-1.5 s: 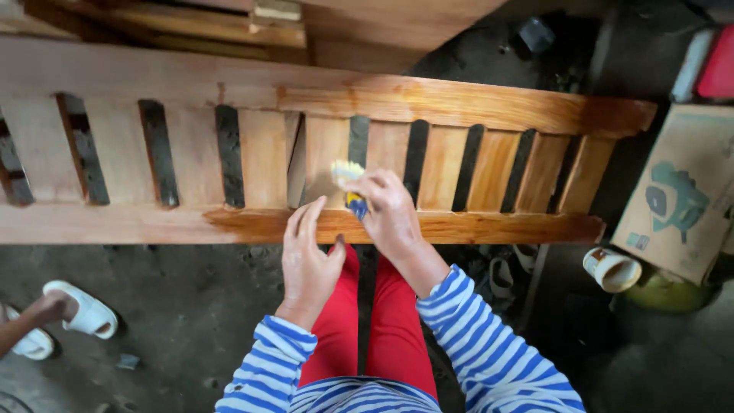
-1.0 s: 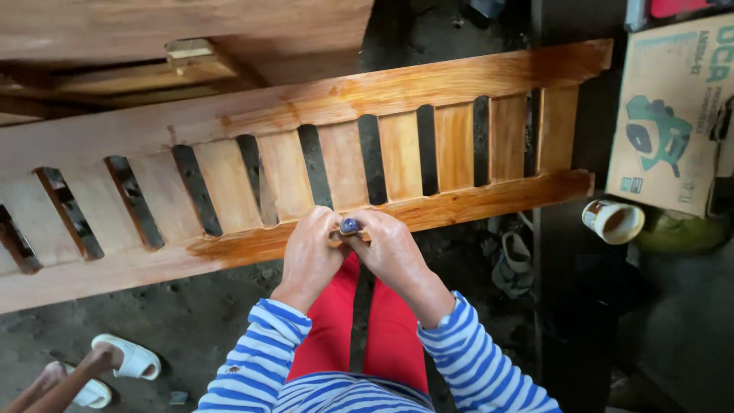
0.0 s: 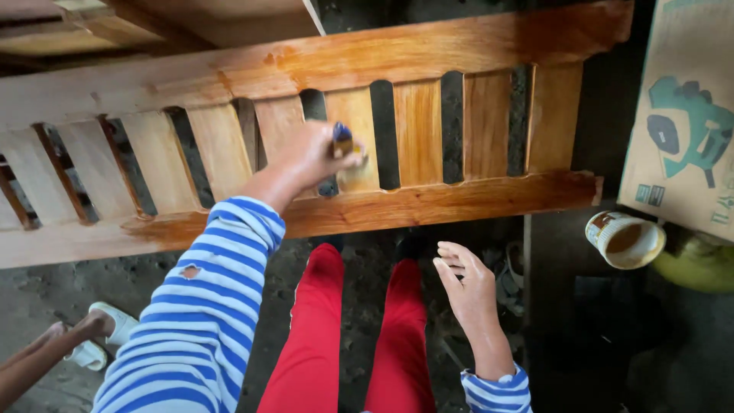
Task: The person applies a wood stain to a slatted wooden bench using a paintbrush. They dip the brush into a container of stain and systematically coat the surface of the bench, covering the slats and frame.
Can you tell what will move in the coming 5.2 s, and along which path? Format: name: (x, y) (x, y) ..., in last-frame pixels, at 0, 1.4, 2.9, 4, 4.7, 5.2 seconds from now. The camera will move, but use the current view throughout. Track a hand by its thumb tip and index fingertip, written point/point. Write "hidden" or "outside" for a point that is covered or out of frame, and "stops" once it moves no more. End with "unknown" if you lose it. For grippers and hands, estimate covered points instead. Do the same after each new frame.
paintbrush with yellow and blue handle: (349, 146) (464, 211) (319, 268) (229, 262) (118, 267) (49, 282)
left hand: (359, 163)/(351, 156) (481, 210)/(477, 200) (333, 254)/(330, 253) (237, 251)/(231, 248) (132, 259)/(132, 262) (65, 268)/(56, 269)
right hand: (437, 261)/(441, 244) (478, 274)/(473, 259) (490, 285)/(486, 270) (407, 268)/(397, 255) (340, 256)/(331, 245) (323, 253)/(315, 239)

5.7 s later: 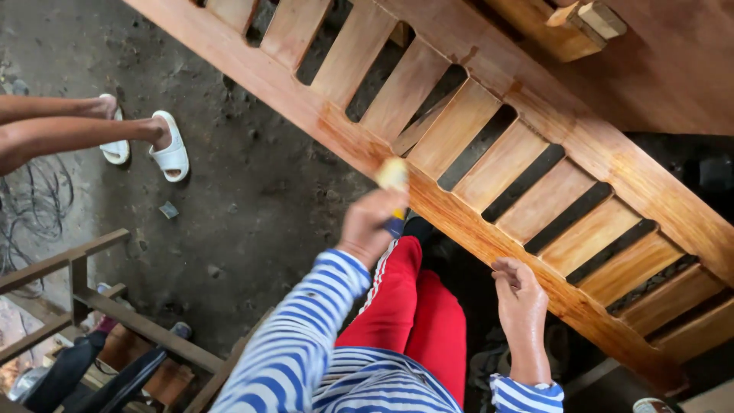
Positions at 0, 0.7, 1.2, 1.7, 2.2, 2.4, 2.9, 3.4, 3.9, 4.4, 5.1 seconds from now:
paintbrush with yellow and blue handle: (395, 200) (333, 144) (467, 229) (326, 144) (419, 217) (385, 188) (384, 191) (298, 122) (310, 162) (398, 198) (400, 189)
left hand: (397, 202)/(405, 198) (343, 145)/(342, 140) (475, 235)/(479, 227) (336, 151)/(331, 143) (426, 221)/(427, 219) (398, 195)/(397, 191) (391, 191)/(390, 194) (314, 134)/(313, 128) (320, 164)/(322, 161) (407, 204)/(409, 197) (406, 198)/(408, 184)
right hand: (501, 276)/(498, 262) (524, 294)/(519, 281) (509, 287)/(502, 272) (460, 281)/(456, 268) (455, 244)/(470, 218) (459, 198)/(464, 171) (459, 174)/(455, 150) (457, 178)/(457, 156) (458, 181)/(457, 155) (453, 180)/(457, 156) (446, 179)/(454, 155)

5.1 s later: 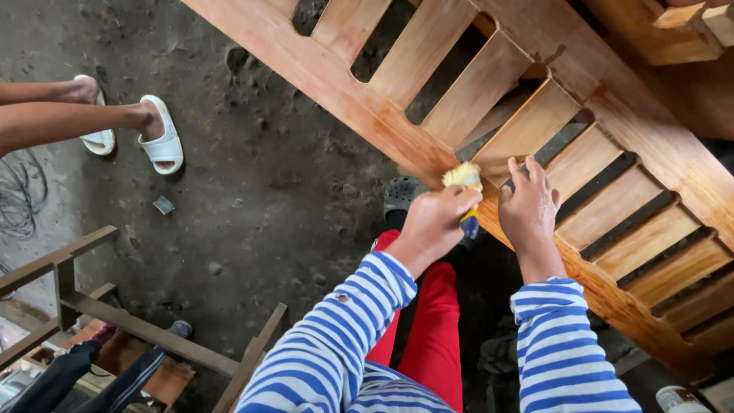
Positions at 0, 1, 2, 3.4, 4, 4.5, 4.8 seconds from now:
paintbrush with yellow and blue handle: (467, 203) (386, 192) (491, 244) (576, 301) (423, 194) (529, 242) (430, 171)
left hand: (472, 213)/(478, 199) (396, 194)/(401, 192) (497, 247)/(500, 240) (591, 304)/(592, 294) (434, 191)/(439, 189) (542, 243)/(541, 239) (439, 169)/(440, 164)
right hand: (506, 188)/(512, 162) (507, 190)/(510, 162) (536, 215)/(557, 183) (620, 300)/(642, 281) (597, 296)/(609, 282) (582, 287)/(592, 271) (568, 278)/(576, 263)

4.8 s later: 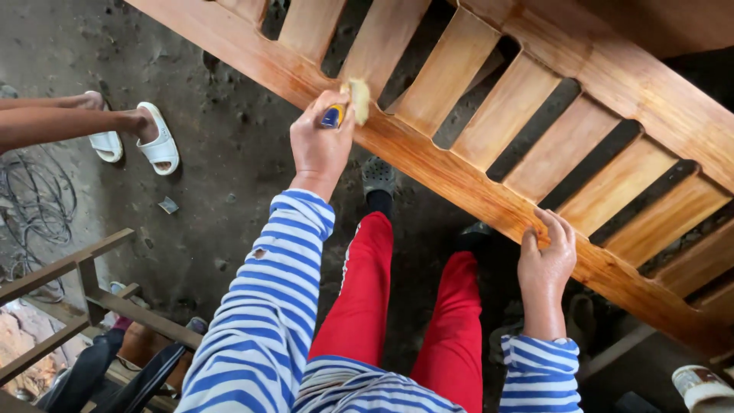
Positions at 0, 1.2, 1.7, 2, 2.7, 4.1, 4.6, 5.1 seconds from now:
paintbrush with yellow and blue handle: (344, 110) (390, 183) (284, 116) (449, 206) (443, 206) (559, 266) (465, 217) (473, 233)
left hand: (355, 109)/(351, 100) (388, 187)/(396, 178) (299, 118)/(298, 116) (461, 209)/(461, 214) (454, 203)/(456, 206) (569, 269)/(570, 265) (475, 212)/(479, 214) (479, 227)/(475, 221)
right hand: (531, 228)/(537, 209) (503, 187)/(505, 166) (538, 216)/(555, 197) (561, 287)/(587, 270) (642, 323)/(673, 312) (618, 345)/(632, 335) (628, 360)/(624, 372) (676, 364)/(690, 400)

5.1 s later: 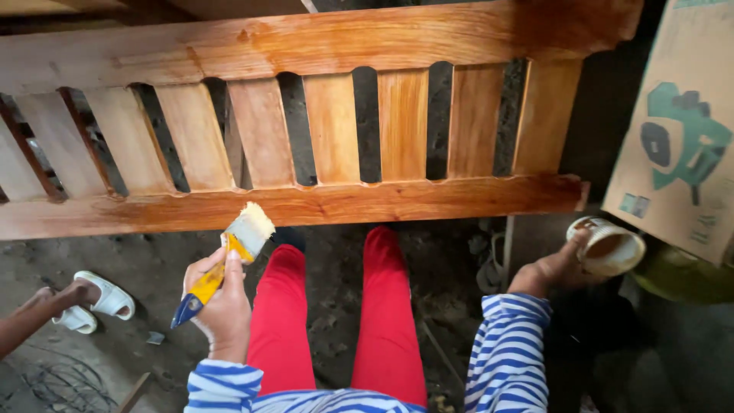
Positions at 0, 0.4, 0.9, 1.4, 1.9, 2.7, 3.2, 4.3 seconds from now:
paintbrush with yellow and blue handle: (225, 264) (232, 256) (229, 255) (31, 344) hidden outside outside outside
white plastic container of wood stain: (606, 247) (614, 246) (608, 253) (446, 309) outside outside outside outside
left hand: (229, 254)/(221, 252) (240, 246)/(231, 246) (248, 244)/(233, 241) (35, 332)/(24, 313) unknown
right hand: (588, 232)/(622, 258) (589, 222)/(619, 242) (584, 223)/(618, 257) (394, 260)/(472, 266) outside outside outside outside

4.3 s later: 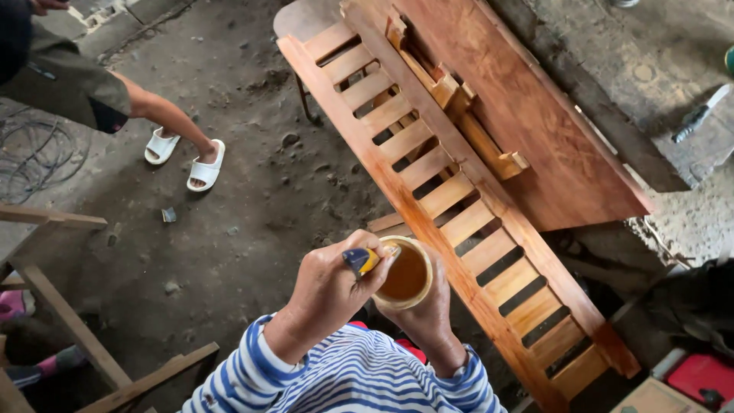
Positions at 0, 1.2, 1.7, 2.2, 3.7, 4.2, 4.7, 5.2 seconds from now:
paintbrush with yellow and blue handle: (369, 259) (324, 265) (328, 274) (366, 308) (380, 362) (367, 354) (359, 360) (370, 366)
white plastic container of wood stain: (400, 273) (364, 272) (365, 277) (400, 299) (399, 314) (391, 321) stops
left hand: (385, 256)/(377, 261) (342, 263)/(341, 255) (348, 268)/(354, 262) (381, 301)/(384, 295) (396, 346)/(394, 346) (380, 340)/(381, 338) (377, 344)/(379, 336) (388, 352)/(382, 352)
right hand: (375, 289)/(411, 247) (339, 282)/(379, 246) (342, 288)/(382, 251) (377, 313)/(410, 271) (382, 340)/(404, 281) (375, 346)/(394, 289) (372, 354)/(386, 291) (372, 348)/(394, 289)

